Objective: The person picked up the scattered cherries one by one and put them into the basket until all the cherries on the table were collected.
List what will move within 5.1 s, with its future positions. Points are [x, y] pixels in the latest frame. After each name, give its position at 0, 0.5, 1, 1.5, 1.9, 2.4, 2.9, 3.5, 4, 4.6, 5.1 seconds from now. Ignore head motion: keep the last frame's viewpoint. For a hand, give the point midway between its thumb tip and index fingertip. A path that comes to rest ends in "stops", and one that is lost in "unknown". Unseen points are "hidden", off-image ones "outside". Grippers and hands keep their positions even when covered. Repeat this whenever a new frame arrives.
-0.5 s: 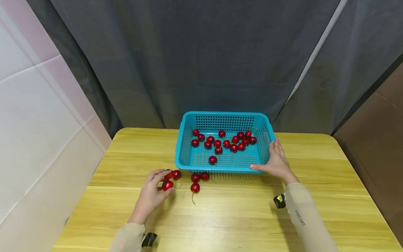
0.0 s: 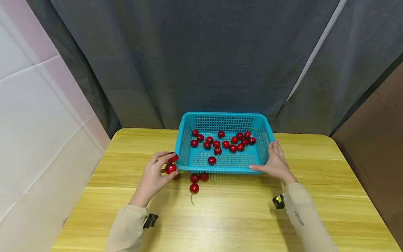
pair of red cherries: [171, 164] [182, 148] [190, 133] [198, 122] [199, 122] [202, 123] [204, 124] [206, 136] stops
left hand: [169, 164] [179, 148] [187, 133] [194, 122] [194, 122] [197, 123] [199, 124] [201, 123] [189, 133] [170, 146] [160, 166]

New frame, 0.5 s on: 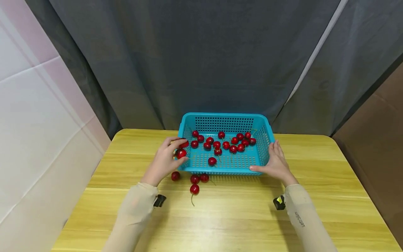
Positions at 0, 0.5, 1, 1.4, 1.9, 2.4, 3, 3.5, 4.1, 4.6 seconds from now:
pair of red cherries: [183, 149] [191, 134] [198, 123] [200, 123] [202, 124] [204, 125] [206, 137] stops
left hand: [179, 149] [187, 134] [194, 123] [194, 123] [197, 123] [199, 124] [201, 123] [190, 134] [170, 147] [161, 167]

